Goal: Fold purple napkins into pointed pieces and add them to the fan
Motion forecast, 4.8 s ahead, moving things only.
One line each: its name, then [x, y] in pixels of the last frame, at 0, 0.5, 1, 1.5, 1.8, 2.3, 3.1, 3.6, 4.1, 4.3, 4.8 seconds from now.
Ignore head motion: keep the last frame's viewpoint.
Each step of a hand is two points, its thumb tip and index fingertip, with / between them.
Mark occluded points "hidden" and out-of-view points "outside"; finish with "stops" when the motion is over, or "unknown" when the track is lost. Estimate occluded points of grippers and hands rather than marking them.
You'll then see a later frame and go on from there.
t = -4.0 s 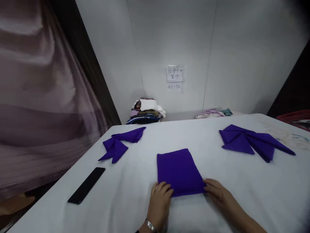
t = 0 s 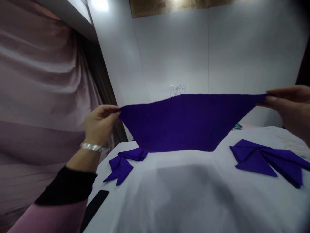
purple cloth napkin: [184, 122] [188, 188] [192, 207] [187, 184] [186, 184] [184, 184] [189, 188] [189, 185] [185, 183] stops
left hand: [120, 111]/[119, 108] [137, 220]/[137, 219] [140, 206]/[140, 209] [152, 168]/[153, 169] [151, 165]/[152, 167] [150, 166]/[151, 167] [150, 170]/[151, 166] [151, 169]/[151, 166] [178, 183]/[176, 173] [179, 180]/[176, 170] [179, 177]/[175, 169]

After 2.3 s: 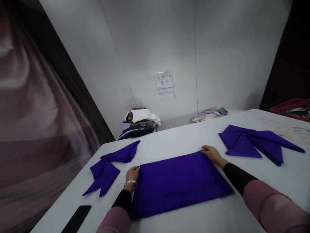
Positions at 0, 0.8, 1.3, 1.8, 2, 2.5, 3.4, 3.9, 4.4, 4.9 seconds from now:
left hand: [139, 167]/[141, 168] [140, 171]/[141, 167] [141, 170]/[141, 166] [170, 182]/[168, 170] [172, 177]/[167, 167] [171, 175]/[167, 166] unknown
right hand: [202, 151]/[201, 149] [203, 153]/[205, 154] [203, 152]/[204, 152] [178, 180]/[174, 171] [169, 185]/[168, 172] [187, 175]/[188, 164] [218, 186]/[217, 171] [181, 203]/[178, 184] [215, 196]/[208, 188] [213, 196]/[208, 186]

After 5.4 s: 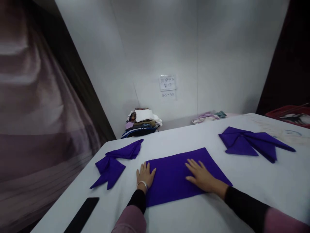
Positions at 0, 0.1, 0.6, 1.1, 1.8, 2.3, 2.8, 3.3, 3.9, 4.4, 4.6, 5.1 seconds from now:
purple cloth napkin: [180, 175] [180, 175] [180, 175] [180, 175] [183, 176] [174, 139] [185, 189] [190, 195] stops
left hand: [155, 169]/[148, 163] [154, 169]/[148, 163] [154, 169]/[148, 163] [153, 169]/[148, 163] [149, 163]/[150, 163] [135, 140]/[136, 137] [142, 221]/[150, 216] [154, 196]/[153, 188] [162, 180]/[157, 171] unknown
right hand: [187, 178]/[185, 164] [172, 180]/[171, 166] [198, 155]/[200, 149] [211, 153]/[210, 150] [201, 151]/[202, 151] [209, 126]/[208, 127] unknown

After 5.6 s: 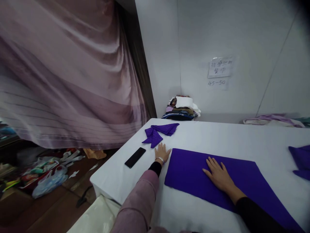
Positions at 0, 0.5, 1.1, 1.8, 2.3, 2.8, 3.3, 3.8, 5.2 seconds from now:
left hand: [172, 151]/[166, 146] [187, 172]/[181, 161] [185, 171]/[181, 160] [183, 172]/[182, 164] [182, 187]/[182, 183] [186, 187]/[185, 184] [185, 186]/[185, 187] [184, 187]/[185, 186] [192, 157]/[186, 149]
right hand: [204, 171]/[206, 160] [195, 184]/[194, 169] [252, 201]/[255, 185] outside [297, 225]/[289, 227] [302, 226]/[293, 230] [303, 229]/[291, 230] [304, 232]/[291, 231] [215, 159]/[217, 153]

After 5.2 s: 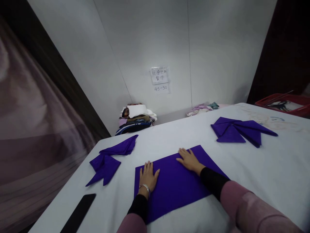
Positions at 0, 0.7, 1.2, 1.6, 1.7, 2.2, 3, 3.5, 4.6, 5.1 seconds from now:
left hand: [158, 170]/[152, 163] [175, 166]/[167, 157] [160, 165]/[154, 160] [141, 166]/[135, 163] [151, 165]/[145, 160] [160, 166]/[154, 160] unknown
right hand: [177, 159]/[178, 152] [196, 154]/[197, 147] [199, 155]/[197, 150] [198, 155]/[198, 148] [198, 155]/[198, 148] [165, 168]/[166, 157] [183, 168]/[183, 156] [220, 167]/[220, 156] [241, 188]/[236, 174] [229, 199]/[220, 184]

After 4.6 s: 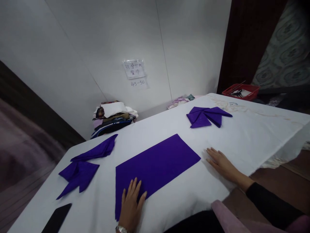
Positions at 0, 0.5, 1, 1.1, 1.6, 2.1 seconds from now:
left hand: [142, 193]/[140, 181] [123, 209]/[122, 200] [147, 168]/[143, 160] [150, 162]/[145, 156] [135, 166]/[130, 162] [125, 167]/[124, 167]
right hand: [206, 161]/[203, 151] [198, 172]/[193, 162] [165, 168]/[161, 158] [155, 164]/[153, 155] unknown

